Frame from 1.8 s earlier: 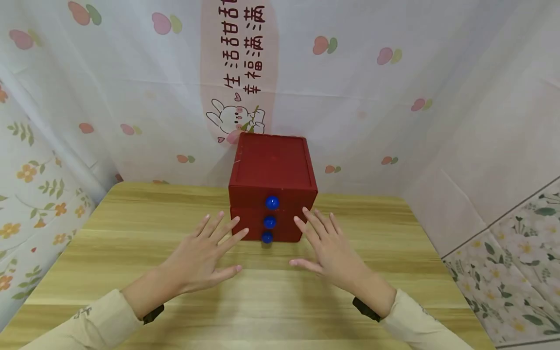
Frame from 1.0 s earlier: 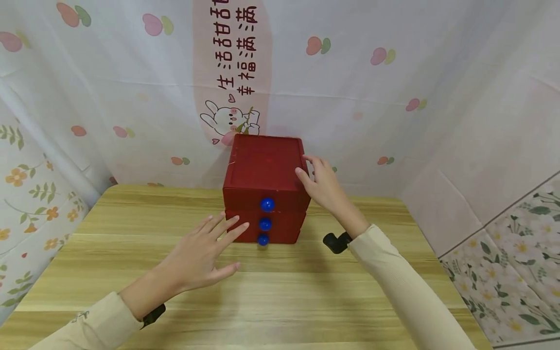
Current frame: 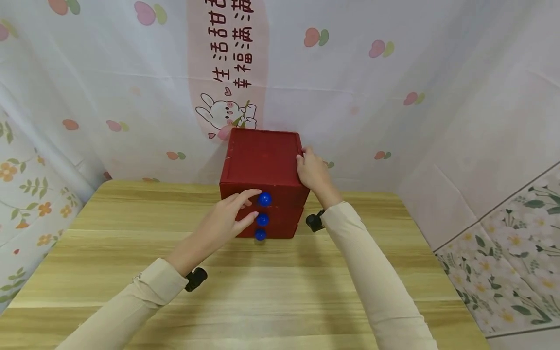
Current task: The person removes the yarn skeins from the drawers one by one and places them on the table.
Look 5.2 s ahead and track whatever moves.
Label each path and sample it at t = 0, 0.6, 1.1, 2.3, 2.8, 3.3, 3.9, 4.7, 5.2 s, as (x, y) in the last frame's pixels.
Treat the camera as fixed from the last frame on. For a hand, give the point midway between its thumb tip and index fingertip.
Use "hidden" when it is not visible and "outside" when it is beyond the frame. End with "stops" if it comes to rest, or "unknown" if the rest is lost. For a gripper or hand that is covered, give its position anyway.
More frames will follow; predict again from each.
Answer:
red top drawer with blue knob: (265, 195) (265, 196) (265, 205) (264, 224) (264, 233) stops
left hand: (261, 205) (270, 203) (271, 213) (270, 239) (270, 252) (261, 247) (254, 209) (261, 213) (260, 205)

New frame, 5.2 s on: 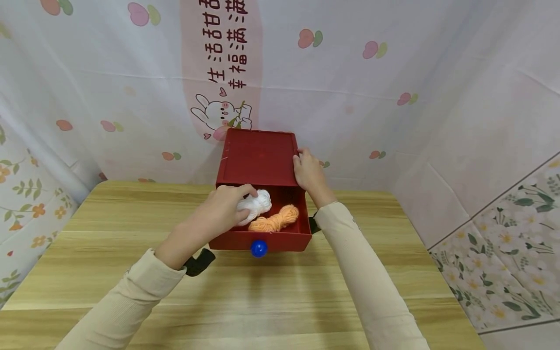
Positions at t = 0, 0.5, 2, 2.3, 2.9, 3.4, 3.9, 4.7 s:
white yarn skein: (251, 206) (233, 196) (188, 249) (192, 250) (192, 246) (188, 243) stops
left hand: (256, 205) (232, 196) (187, 249) (190, 251) (192, 246) (185, 236) (202, 208) (268, 211)

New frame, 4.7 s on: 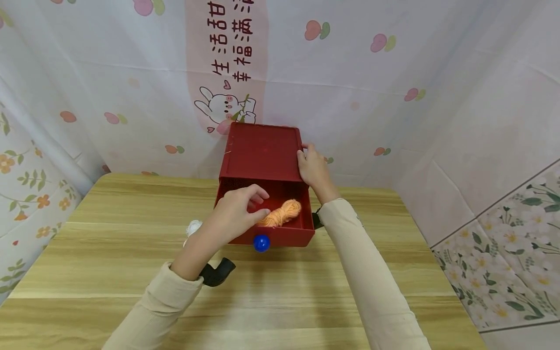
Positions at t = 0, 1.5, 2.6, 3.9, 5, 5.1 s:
orange yarn skein: (279, 215) (273, 205) (171, 206) (175, 241) stops
left hand: (271, 207) (266, 204) (161, 211) (169, 252) (171, 247) (171, 245)

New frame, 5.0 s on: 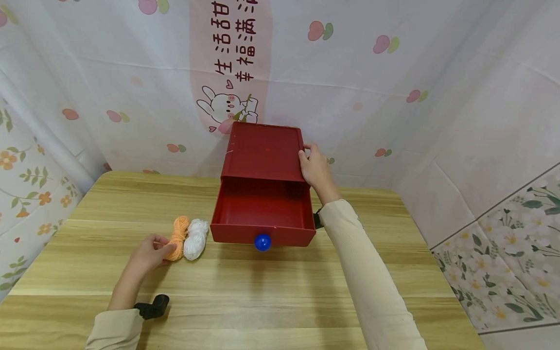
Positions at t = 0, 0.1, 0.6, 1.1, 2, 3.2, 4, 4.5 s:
red top drawer with blue knob: (263, 227) (263, 227) (263, 227) (263, 227) (266, 216) (265, 191) stops
left hand: (172, 246) (172, 243) (204, 239) (263, 248) (271, 227) (269, 195) (268, 195) (257, 201)

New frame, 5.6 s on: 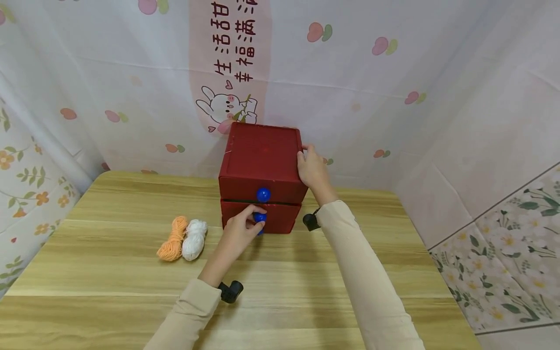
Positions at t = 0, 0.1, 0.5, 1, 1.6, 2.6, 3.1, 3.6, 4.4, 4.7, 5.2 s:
red middle drawer with blue knob: (262, 213) (260, 215) (260, 221) (260, 227) (259, 233) (258, 241) stops
green yarn skein: hidden hidden (239, 218) (239, 218) (239, 218) (239, 218) (239, 218) (245, 230) (251, 230) (250, 234) (256, 233)
left hand: (268, 218) (268, 220) (268, 227) (267, 238) (267, 248) (261, 252) (246, 224) (248, 226) (250, 229) (250, 226) (255, 235)

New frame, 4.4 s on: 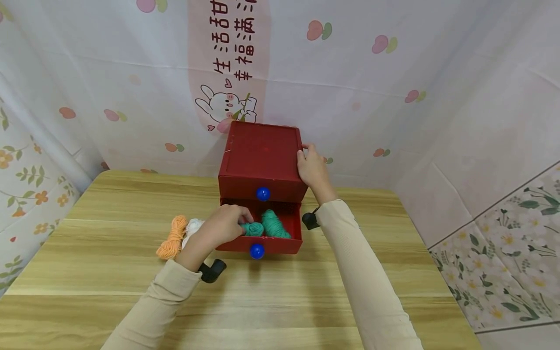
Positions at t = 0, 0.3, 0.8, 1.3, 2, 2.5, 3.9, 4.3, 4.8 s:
green yarn skein: (250, 229) (249, 233) (255, 232) (252, 232) (236, 227) (164, 215) (157, 238) stops
left hand: (250, 228) (250, 225) (254, 234) (259, 233) (241, 227) (167, 211) (159, 237) (159, 231) (190, 211)

